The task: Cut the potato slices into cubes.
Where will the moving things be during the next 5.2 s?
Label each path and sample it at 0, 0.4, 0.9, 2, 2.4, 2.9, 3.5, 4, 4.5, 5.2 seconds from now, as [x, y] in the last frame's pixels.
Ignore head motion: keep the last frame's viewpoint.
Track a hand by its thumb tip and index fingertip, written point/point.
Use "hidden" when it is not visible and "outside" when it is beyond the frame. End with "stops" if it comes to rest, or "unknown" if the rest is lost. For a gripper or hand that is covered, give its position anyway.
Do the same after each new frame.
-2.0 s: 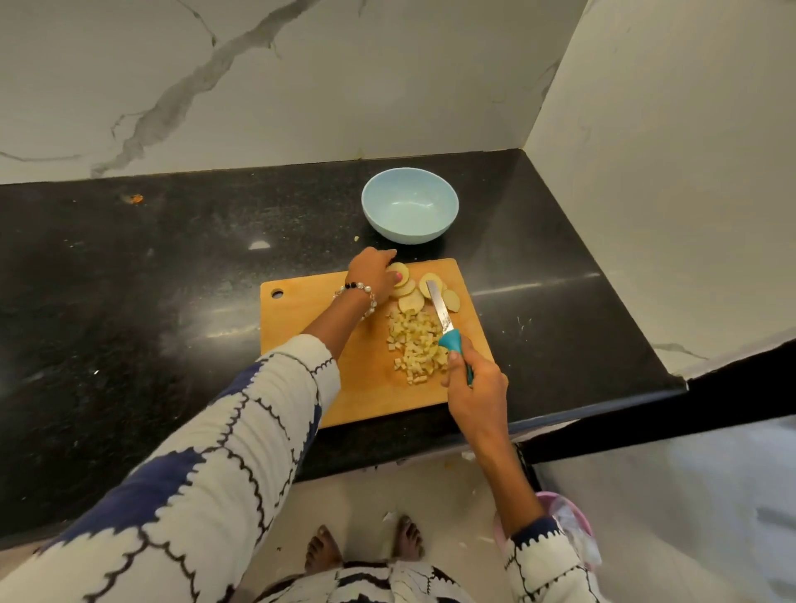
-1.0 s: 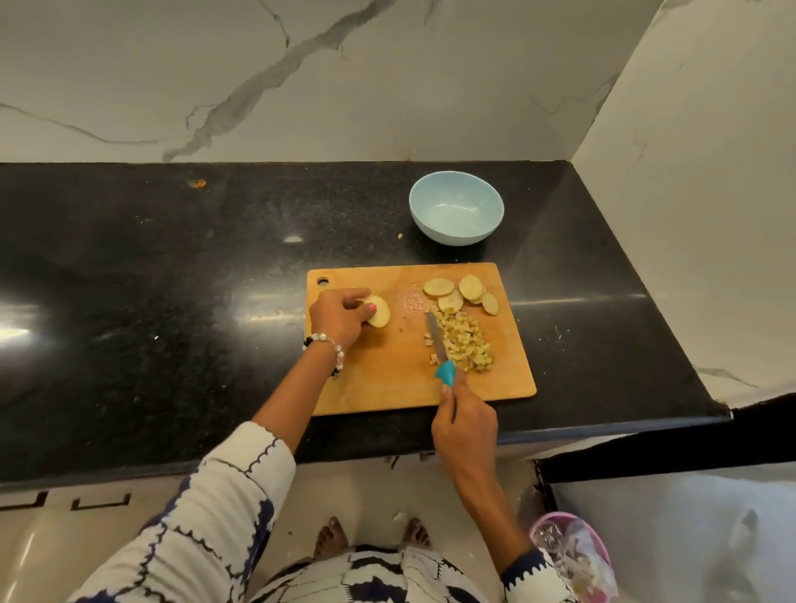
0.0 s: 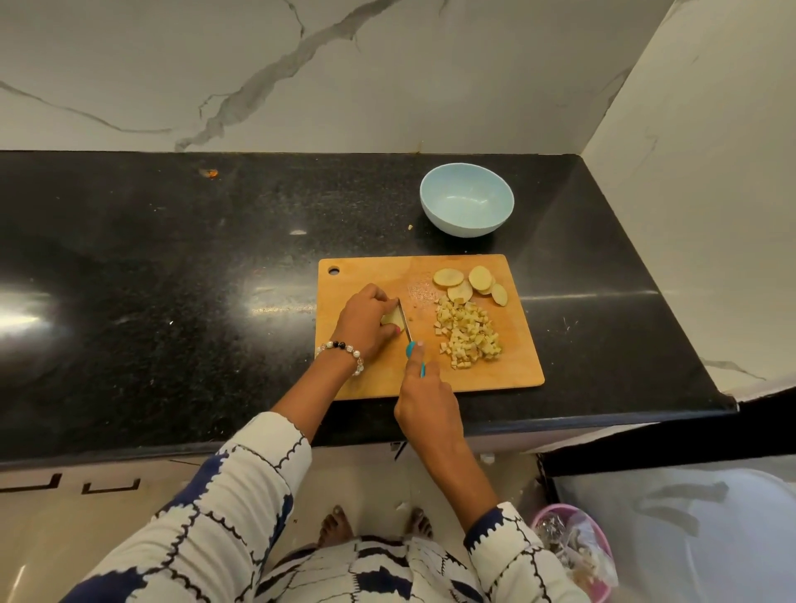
knife with blue handle: [410, 341] [420, 369] [408, 336] [404, 332] [412, 366] [403, 330] [413, 369] [399, 330] [407, 367] [397, 337]
left hand: [398, 322]/[394, 291] [398, 322]/[392, 290] [394, 322]/[388, 295] [392, 324]/[387, 299] [393, 324]/[387, 301] [391, 329]/[382, 302] [391, 328]/[383, 303] [384, 329]/[376, 292] stops
right hand: [414, 383]/[427, 332] [426, 404]/[436, 356] [412, 370]/[423, 328] [412, 368]/[421, 321] [416, 409]/[426, 354] [408, 356]/[418, 315] [416, 407]/[425, 354] [404, 355]/[414, 312] [411, 408]/[420, 351] [401, 366]/[411, 323]

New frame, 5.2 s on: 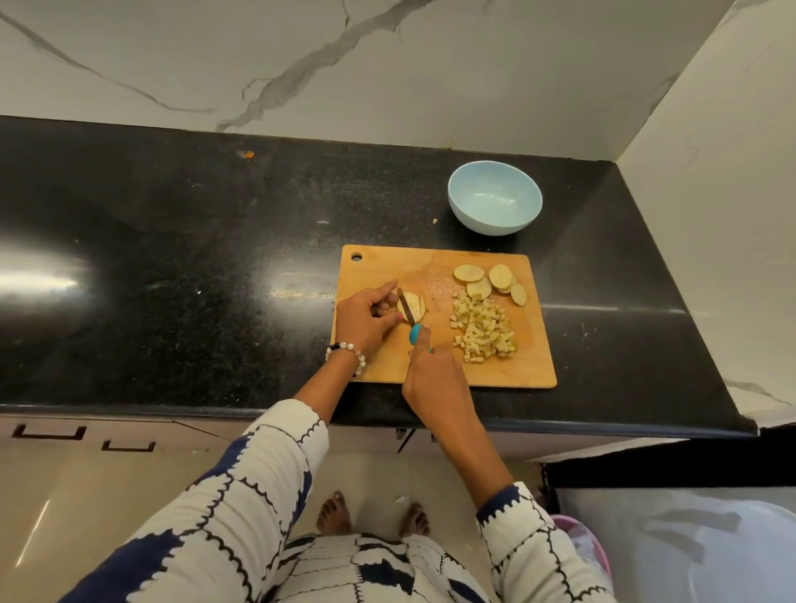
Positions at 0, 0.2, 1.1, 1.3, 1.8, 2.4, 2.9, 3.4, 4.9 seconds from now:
knife with blue handle: [413, 324] [413, 333] [461, 340] [453, 335] [434, 332] [431, 352] [444, 336] [435, 333] [423, 330]
left hand: [399, 315]/[391, 281] [400, 315]/[391, 283] [427, 305]/[400, 271] [417, 314]/[417, 267] [416, 312]/[416, 275] [419, 312]/[413, 267] [417, 313]/[412, 271] [411, 312]/[408, 269] [412, 308]/[407, 270]
right hand: [415, 354]/[428, 312] [416, 374]/[429, 322] [460, 357]/[473, 330] [452, 355]/[465, 327] [429, 358]/[449, 324] [432, 411]/[449, 360] [436, 369]/[459, 339] [429, 358]/[451, 329] [419, 357]/[441, 324]

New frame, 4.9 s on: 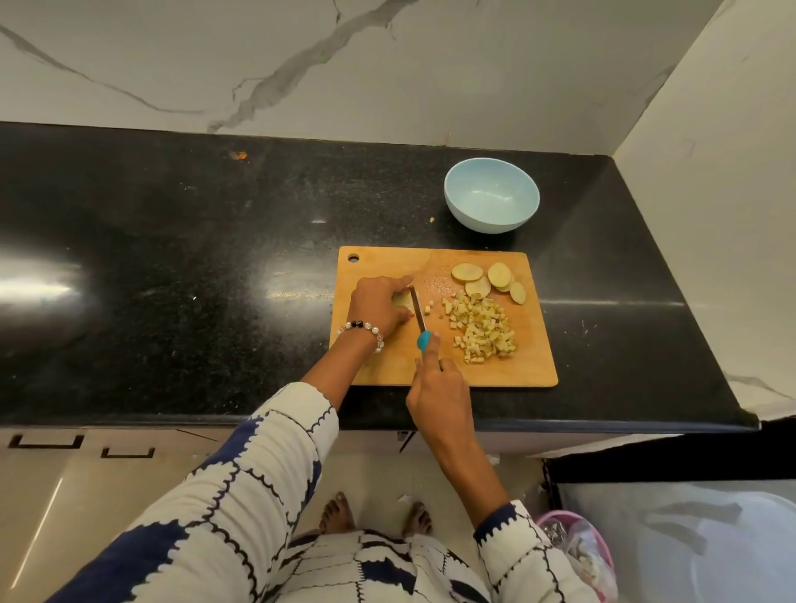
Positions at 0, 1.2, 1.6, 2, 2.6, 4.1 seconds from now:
knife with blue handle: [423, 332] [421, 331] [418, 324] [425, 362] [421, 332] [429, 345]
right hand: [420, 360]/[441, 325] [418, 355]/[439, 324] [418, 352]/[435, 315] [419, 433]/[437, 384] [417, 357]/[438, 324] [426, 379]/[447, 337]

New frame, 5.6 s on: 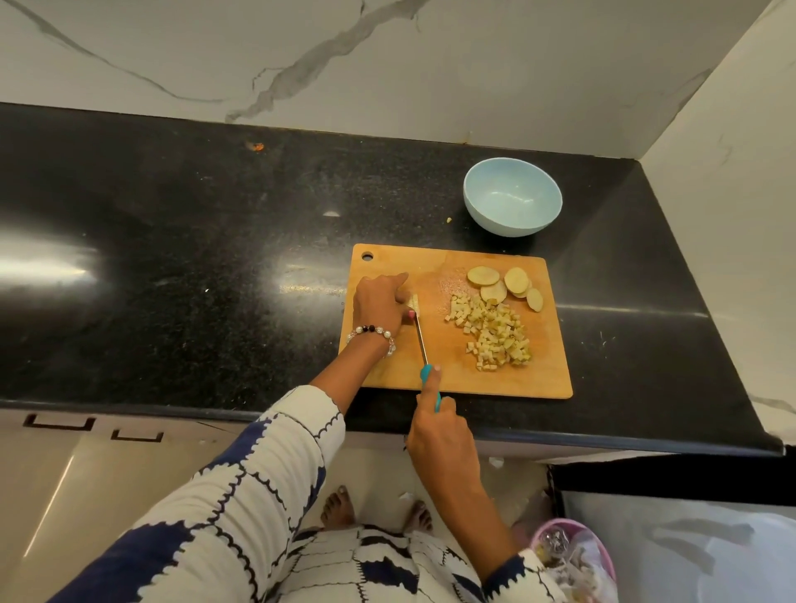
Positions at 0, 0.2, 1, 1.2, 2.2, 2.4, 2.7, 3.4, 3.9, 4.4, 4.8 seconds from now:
knife with blue handle: [425, 362] [426, 350] [423, 336] [420, 337] [430, 352] [411, 349] [448, 349] [434, 331] [510, 327] [541, 315] [532, 311]
round potato slice: [412, 303] [412, 302] [408, 305] [405, 306] [407, 309] [410, 309] [451, 309] hidden hidden hidden hidden
left hand: [407, 305]/[401, 273] [409, 301]/[402, 273] [411, 311]/[395, 270] [410, 308]/[396, 270] [403, 304]/[396, 270] [384, 298]/[382, 273] [389, 297]/[390, 285] [387, 295]/[389, 286] [454, 260]/[454, 255] [492, 282]/[495, 250] [487, 268]/[501, 238]
right hand: [424, 438]/[442, 379] [424, 391]/[444, 345] [419, 363]/[440, 331] [416, 363]/[437, 329] [428, 384]/[453, 343] [410, 378]/[430, 338] [442, 383]/[468, 346] [432, 357]/[454, 325] [519, 350]/[526, 328] [546, 336]/[553, 318] [536, 338]/[550, 312]

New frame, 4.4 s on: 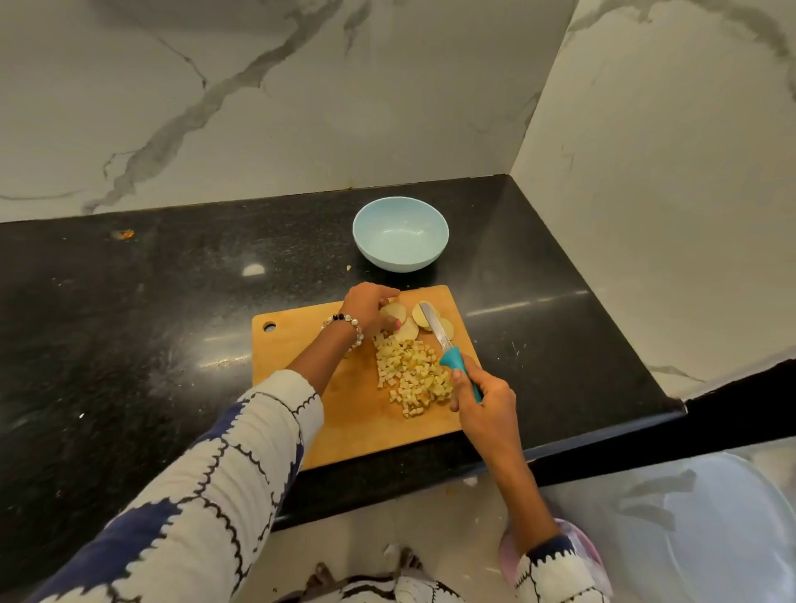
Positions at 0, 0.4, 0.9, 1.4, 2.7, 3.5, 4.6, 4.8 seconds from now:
knife with blue handle: [448, 348] [437, 349] [429, 375] [389, 392] [362, 402] [357, 422] [353, 416] [343, 382]
round potato slice: [393, 313] [398, 312] [368, 332] [331, 362] stops
left hand: [400, 322]/[397, 289] [389, 312]/[396, 280] [366, 333]/[360, 313] [334, 366]/[321, 341] [340, 369]/[330, 337] [341, 369]/[327, 345] [333, 370]/[321, 348] [336, 371]/[318, 345]
right hand: [456, 369]/[461, 347] [447, 375]/[454, 345] [438, 400]/[445, 373] [391, 416]/[402, 374] [367, 429]/[378, 380] [362, 460]/[369, 400] [359, 447]/[369, 389] [351, 409]/[358, 360]

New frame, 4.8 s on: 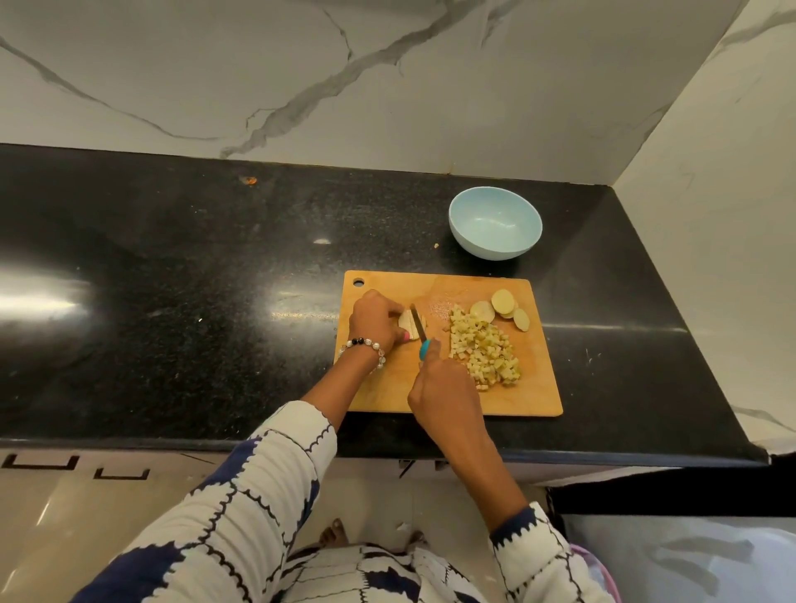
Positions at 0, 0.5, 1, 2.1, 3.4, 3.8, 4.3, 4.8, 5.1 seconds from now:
knife with blue handle: [424, 341] [416, 342] [429, 361] [472, 360] [457, 355] [455, 353] [439, 363] stops
left hand: [413, 334]/[400, 308] [411, 332]/[399, 305] [408, 330]/[397, 306] [429, 319]/[405, 309] [417, 333]/[428, 301] [420, 324]/[412, 311] [399, 315]/[402, 304] [406, 310]/[401, 310] [420, 325]/[408, 308]
right hand: [427, 366]/[440, 325] [419, 375]/[433, 330] [431, 386]/[446, 342] [471, 377]/[477, 355] [459, 372]/[462, 349] [457, 370]/[465, 348] [430, 383]/[451, 354] [437, 380]/[457, 354] [436, 381]/[455, 354]

